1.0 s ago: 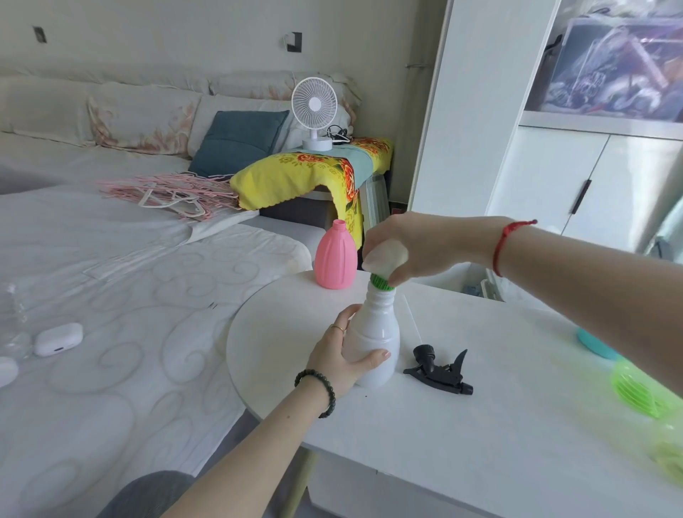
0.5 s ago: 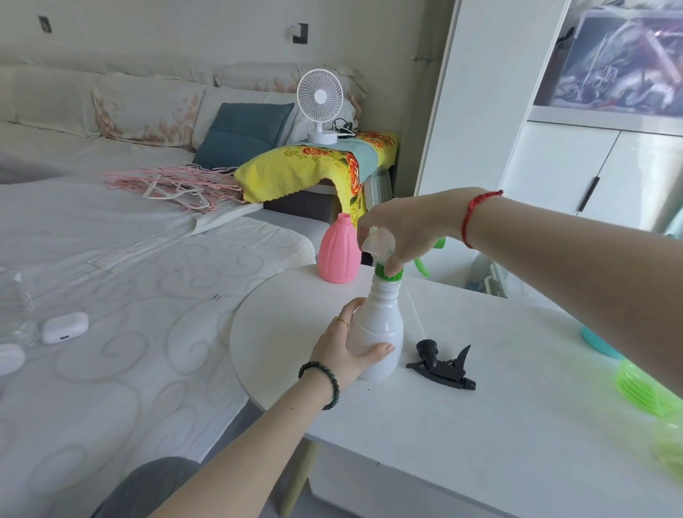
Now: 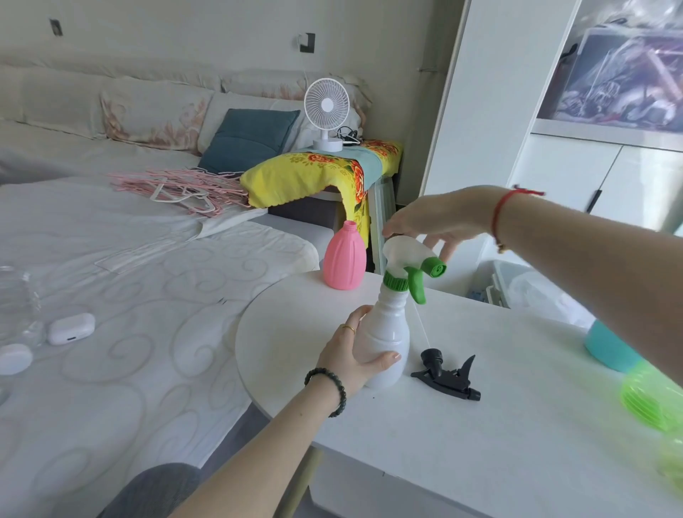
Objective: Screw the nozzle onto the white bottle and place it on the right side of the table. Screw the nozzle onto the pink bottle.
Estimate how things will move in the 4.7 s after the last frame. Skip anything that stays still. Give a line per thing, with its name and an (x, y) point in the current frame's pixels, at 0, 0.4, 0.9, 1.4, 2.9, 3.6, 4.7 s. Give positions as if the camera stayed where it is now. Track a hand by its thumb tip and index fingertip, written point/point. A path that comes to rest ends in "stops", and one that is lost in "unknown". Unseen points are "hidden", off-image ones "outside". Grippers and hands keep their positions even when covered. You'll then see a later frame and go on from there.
white plastic bottle: (382, 340) (382, 340) (383, 339) (384, 341) (512, 298) (578, 317) (568, 324)
white and green spray nozzle: (408, 262) (401, 265) (406, 266) (402, 264) (590, 199) (625, 253) (613, 242)
pink plastic bottle: (344, 258) (344, 258) (344, 258) (344, 258) (344, 258) (344, 258) (397, 308)
black spray nozzle: (447, 378) (447, 378) (447, 378) (447, 378) (447, 378) (447, 378) (484, 313)
left hand: (404, 354)/(381, 305) (402, 354)/(378, 304) (406, 353)/(381, 305) (408, 355)/(385, 306) (490, 288)/(482, 262) (581, 332)/(549, 296) (412, 323)/(389, 276)
right hand: (408, 234)/(385, 232) (392, 290)/(387, 266) (392, 300)/(399, 277) (395, 290)/(401, 277) (481, 322)/(523, 278) (546, 334)/(596, 318) (475, 323)/(464, 308)

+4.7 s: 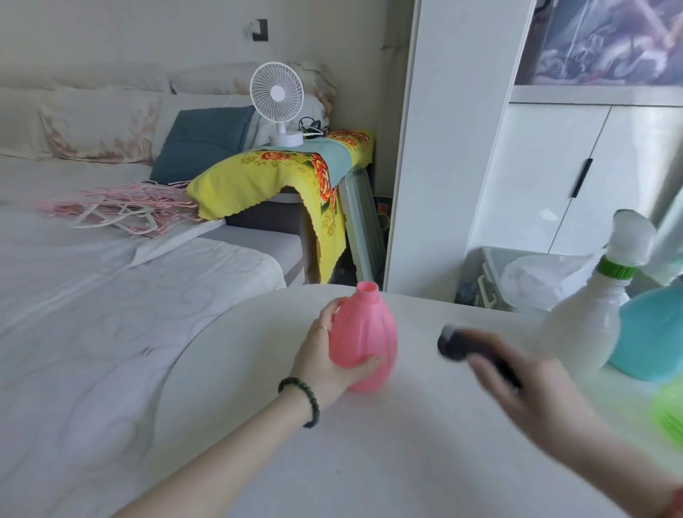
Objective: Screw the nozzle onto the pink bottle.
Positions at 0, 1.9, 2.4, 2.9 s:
pink plastic bottle: (364, 339) (399, 400) stops
black spray nozzle: (473, 349) hidden (404, 306) (421, 318)
left hand: (383, 360)/(350, 298) (425, 428)/(384, 339) stops

